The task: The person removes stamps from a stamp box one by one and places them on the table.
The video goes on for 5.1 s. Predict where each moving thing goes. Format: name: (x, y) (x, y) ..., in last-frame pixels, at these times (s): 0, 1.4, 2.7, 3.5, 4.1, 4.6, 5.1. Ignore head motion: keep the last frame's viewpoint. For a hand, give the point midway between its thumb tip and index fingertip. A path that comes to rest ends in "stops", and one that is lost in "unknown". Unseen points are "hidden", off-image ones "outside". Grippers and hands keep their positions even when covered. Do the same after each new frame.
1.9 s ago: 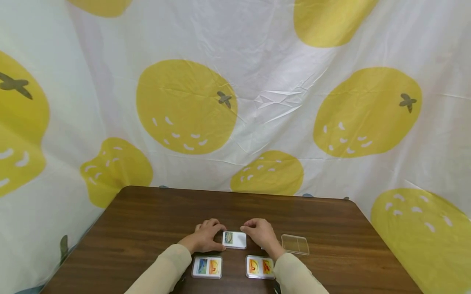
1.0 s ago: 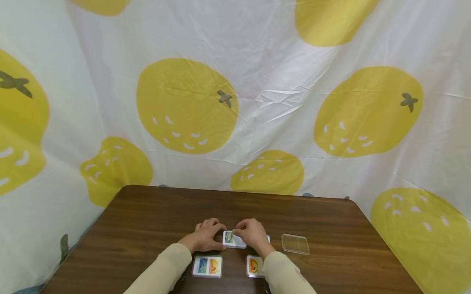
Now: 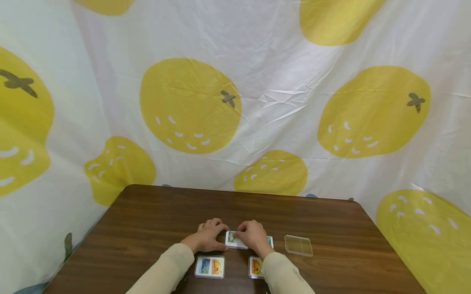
green picture stamp: (233, 237) (233, 236) (234, 235) (239, 232) (254, 231) (255, 237) (255, 240)
right hand: (239, 228) (239, 227) (241, 228) (245, 225) (259, 224) (260, 229) (261, 230)

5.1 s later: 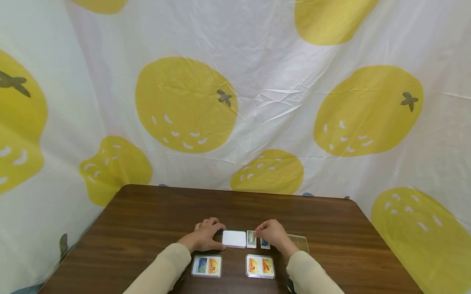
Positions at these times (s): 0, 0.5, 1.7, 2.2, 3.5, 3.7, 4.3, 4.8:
right hand: (257, 229) (257, 229) (257, 229) (256, 225) (287, 226) (296, 230) (299, 236) (297, 239)

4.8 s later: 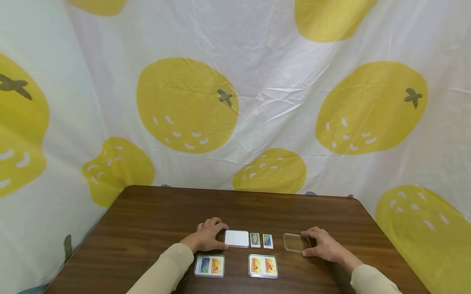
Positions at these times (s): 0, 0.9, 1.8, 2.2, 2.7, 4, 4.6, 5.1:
clear plastic box lid: (297, 243) (284, 233) (255, 232) (246, 232) (239, 232) (237, 236) stops
left hand: (231, 233) (232, 226) (244, 226) (242, 227) (236, 227) (233, 232) stops
right hand: (300, 238) (288, 229) (261, 228) (252, 227) (248, 228) (245, 233) stops

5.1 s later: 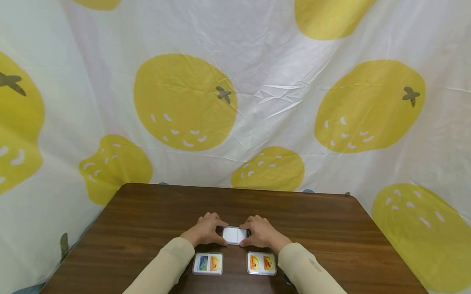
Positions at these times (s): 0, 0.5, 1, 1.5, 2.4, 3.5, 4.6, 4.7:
left hand: (231, 230) (231, 231) (231, 230) (231, 231) (230, 226) (238, 226) (255, 252) (255, 253)
right hand: (242, 231) (242, 231) (242, 231) (242, 231) (248, 226) (262, 237) (268, 252) (268, 253)

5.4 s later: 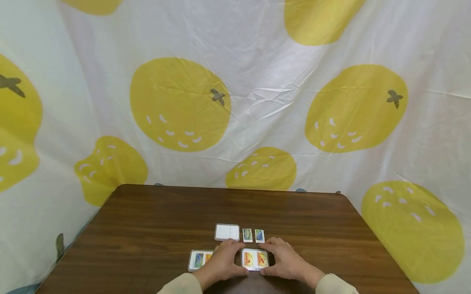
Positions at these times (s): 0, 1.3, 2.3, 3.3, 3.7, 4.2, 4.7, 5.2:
clear plastic box lid: (255, 259) (256, 261) (257, 262) (257, 261) (257, 261) (258, 259) (268, 257) (285, 256)
right hand: (260, 252) (261, 255) (261, 255) (261, 255) (261, 255) (265, 254) (272, 250) (288, 249)

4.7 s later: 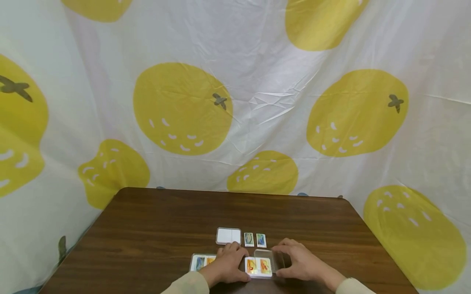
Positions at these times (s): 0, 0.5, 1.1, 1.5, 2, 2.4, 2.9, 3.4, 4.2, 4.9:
clear plastic box lid: (269, 261) (286, 260) (310, 266) (317, 268) stops
right hand: (273, 254) (289, 253) (312, 260) (319, 262) (320, 262) (315, 254) (293, 236) (283, 233) (271, 246) (268, 254)

